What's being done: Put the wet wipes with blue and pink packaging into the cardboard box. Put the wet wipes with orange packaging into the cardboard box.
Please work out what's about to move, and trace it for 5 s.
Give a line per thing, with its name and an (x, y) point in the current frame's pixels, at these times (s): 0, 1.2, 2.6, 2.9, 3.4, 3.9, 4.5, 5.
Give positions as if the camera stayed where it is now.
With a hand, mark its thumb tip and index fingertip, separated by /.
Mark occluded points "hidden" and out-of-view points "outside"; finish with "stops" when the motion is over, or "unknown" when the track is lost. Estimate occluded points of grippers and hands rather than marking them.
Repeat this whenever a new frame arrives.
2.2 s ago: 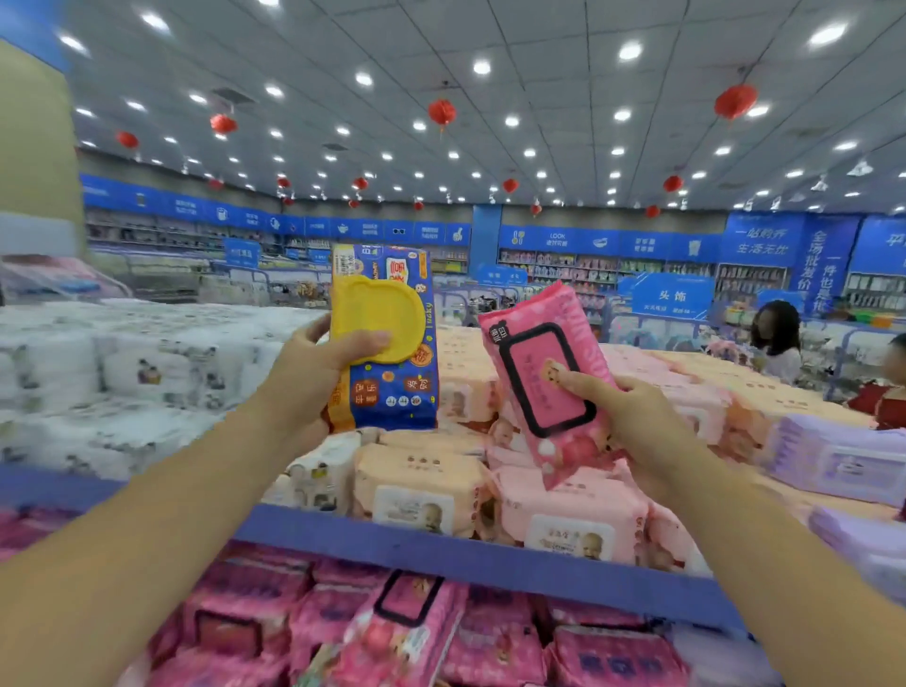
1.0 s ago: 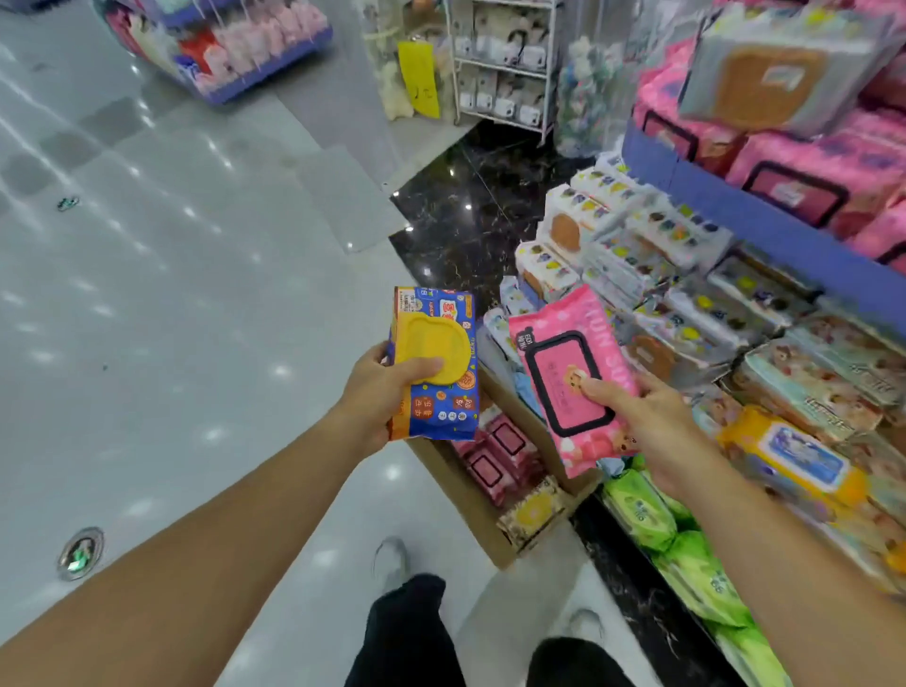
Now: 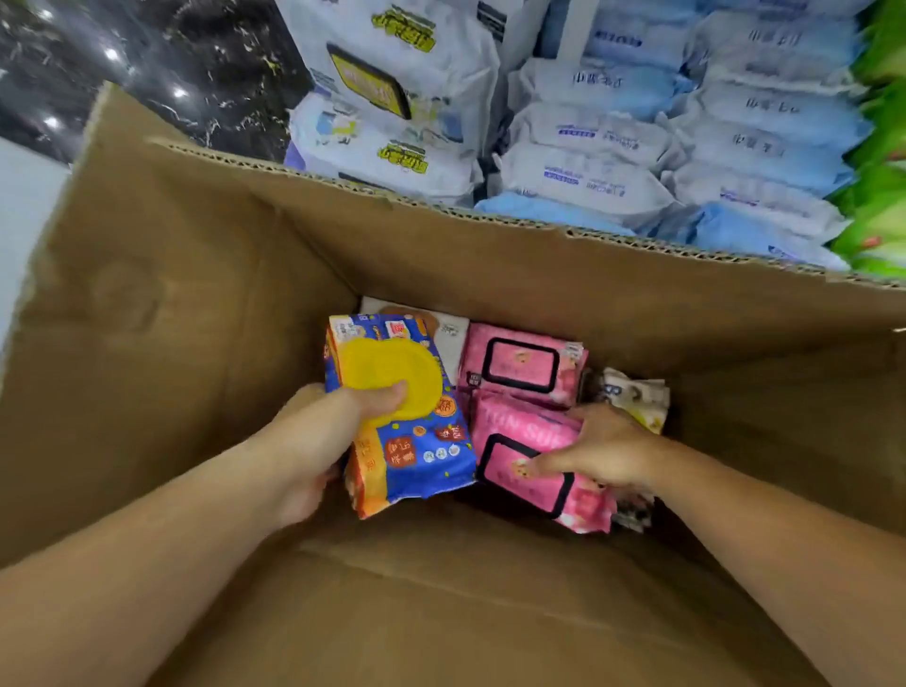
blue wipes pack with yellow lid: (399, 411) (405, 327) (411, 301) stops
pink wipes pack with black-rimmed lid: (538, 462) (513, 444) (506, 442) stops
left hand: (413, 391)/(404, 384) (413, 317)/(433, 353) unknown
right hand: (512, 472)/(541, 444) (547, 414)/(541, 442) unknown

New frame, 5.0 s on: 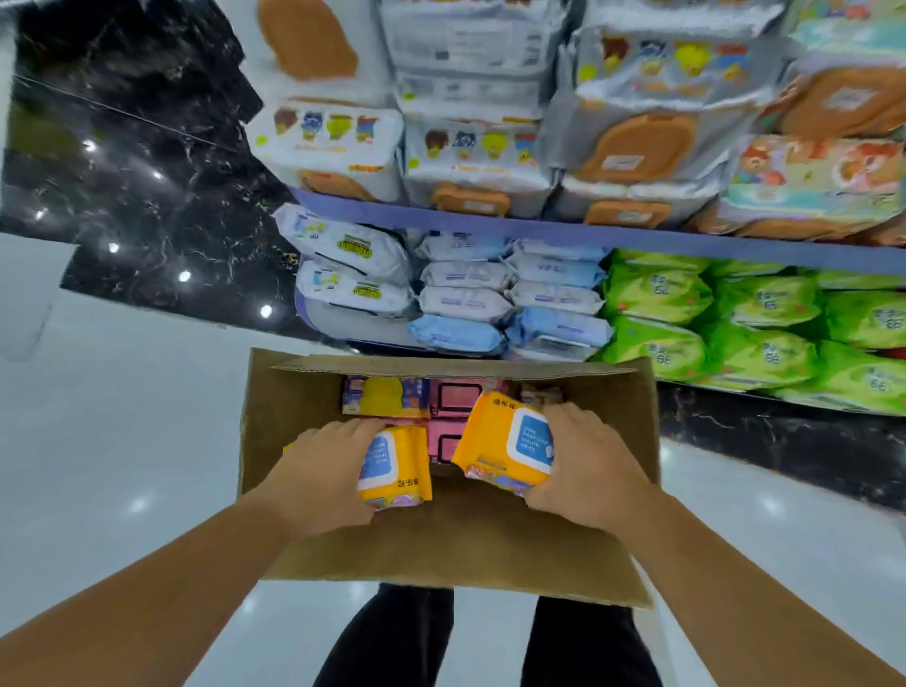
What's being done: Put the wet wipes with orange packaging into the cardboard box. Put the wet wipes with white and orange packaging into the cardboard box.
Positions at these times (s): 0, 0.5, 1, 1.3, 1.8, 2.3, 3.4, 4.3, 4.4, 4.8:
orange wipes pack: (375, 465) (384, 451) (383, 438) stops
orange wipes pack: (512, 443) (469, 419) (466, 397) stops
left hand: (385, 508)/(388, 423) (378, 470)/(401, 423) (387, 450)/(394, 411) (381, 451)/(395, 410) (406, 402)/(412, 413) (546, 321)/(538, 320) unknown
right hand: (510, 494)/(531, 425) (478, 445)/(489, 392) (461, 417)/(491, 397) (453, 402)/(479, 398) (461, 418)/(472, 408) (746, 475)/(723, 422) unknown

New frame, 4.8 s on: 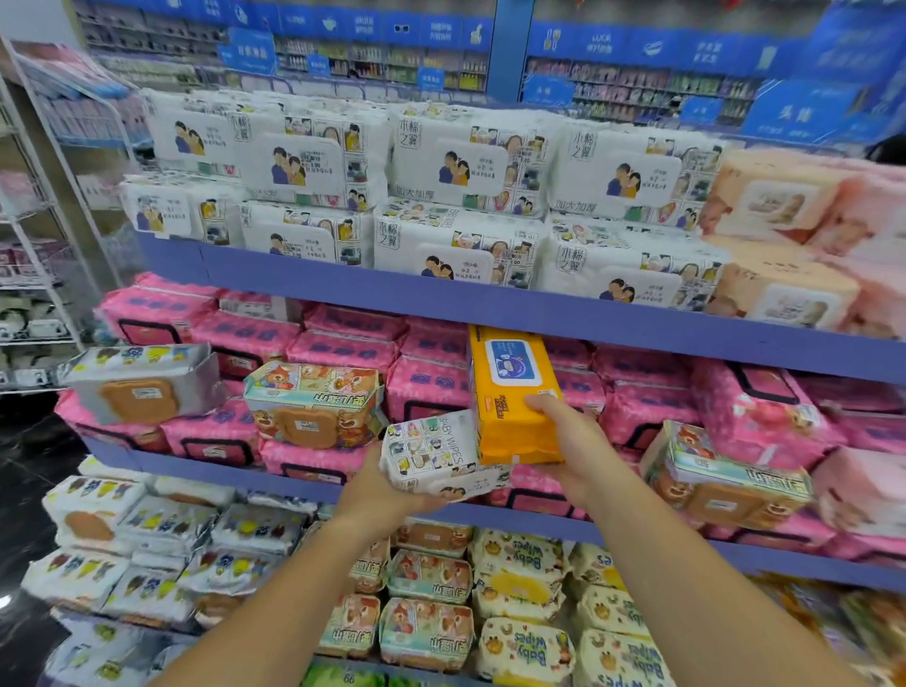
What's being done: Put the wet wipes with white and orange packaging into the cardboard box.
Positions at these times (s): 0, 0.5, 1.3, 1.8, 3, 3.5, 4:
white wipes pack with family picture: (442, 456) (361, 570) outside outside outside outside outside
orange wipes pack: (514, 392) (493, 479) outside outside outside outside outside
left hand: (450, 505)/(407, 451) (355, 582)/(309, 551) outside outside outside unknown
right hand: (523, 398)/(527, 404) (512, 500)/(512, 485) outside outside outside unknown

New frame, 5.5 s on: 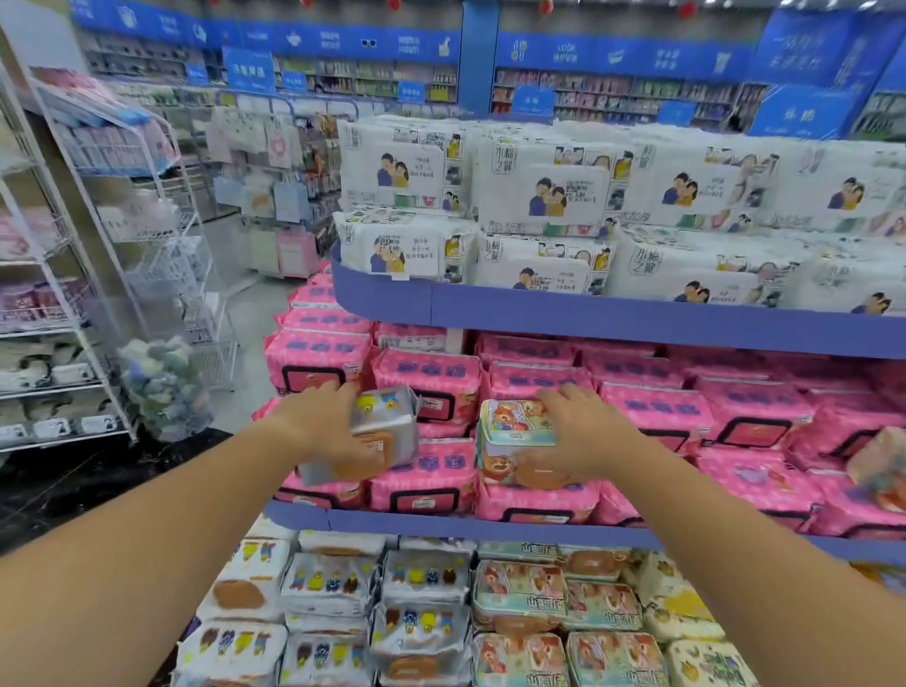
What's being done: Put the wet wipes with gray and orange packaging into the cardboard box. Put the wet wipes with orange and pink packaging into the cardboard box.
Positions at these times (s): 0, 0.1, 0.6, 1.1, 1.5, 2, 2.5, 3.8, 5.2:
gray wipes pack with brown lid: (361, 432) (363, 433) (346, 481) outside outside outside outside outside outside
cartoon bear wipes pack with orange lid: (531, 442) (529, 442) (509, 482) outside outside outside outside outside outside
left hand: (383, 458)/(353, 402) (383, 459)/(355, 405) (358, 496)/(334, 463) outside outside outside outside outside outside
right hand: (518, 457)/(540, 402) (524, 463)/(539, 404) (510, 499)/(533, 461) outside outside outside outside outside outside

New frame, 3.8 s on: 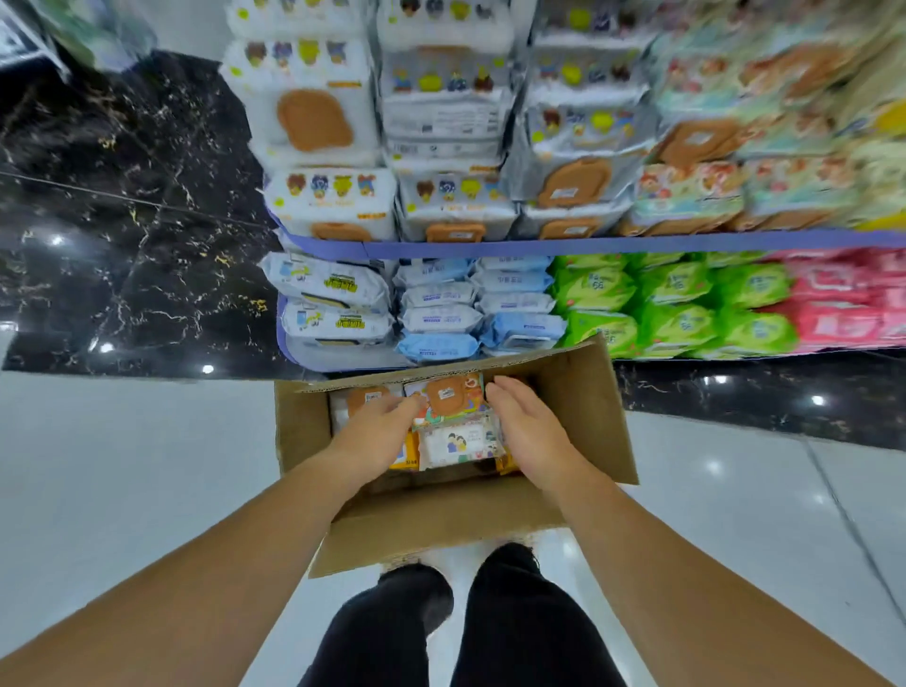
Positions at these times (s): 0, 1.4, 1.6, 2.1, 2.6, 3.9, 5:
cartoon bear wipes pack with orange lid: outside outside outside outside outside outside (392, 465)
pink wipes pack with black-rimmed lid: hidden hidden hidden hidden outside outside (482, 445)

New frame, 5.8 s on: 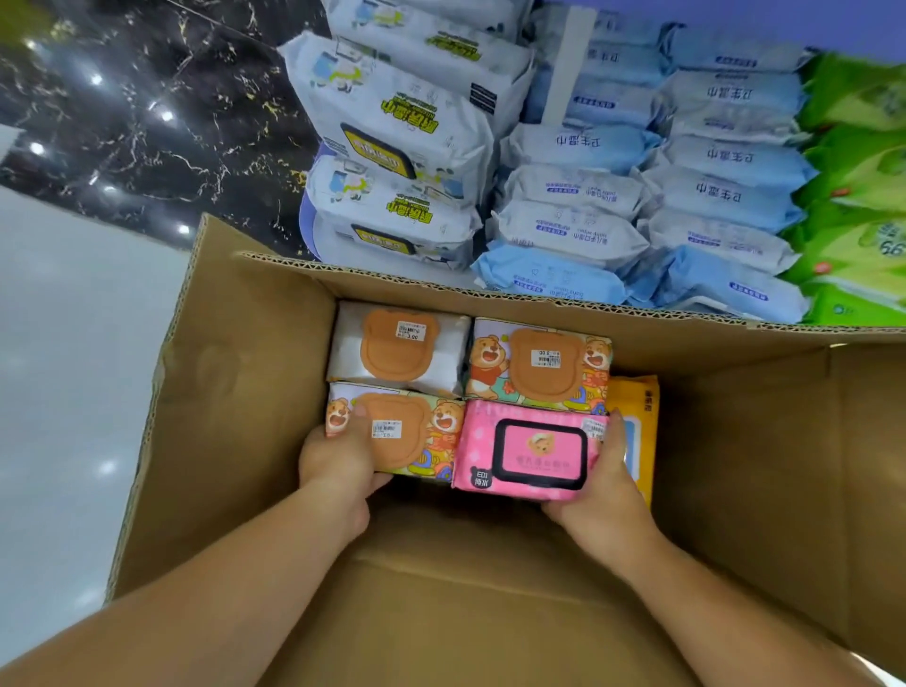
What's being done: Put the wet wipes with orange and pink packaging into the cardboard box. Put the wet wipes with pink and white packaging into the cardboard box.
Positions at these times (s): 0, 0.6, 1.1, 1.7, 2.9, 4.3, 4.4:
cartoon bear wipes pack with orange lid: (395, 432) (394, 437) outside hidden hidden hidden hidden
pink wipes pack with black-rimmed lid: (531, 452) (538, 458) (575, 506) (575, 506) hidden hidden hidden
left hand: (363, 406)/(365, 415) (368, 451)/(343, 432) unknown
right hand: (540, 497)/(612, 403) (554, 487)/(607, 428) outside unknown

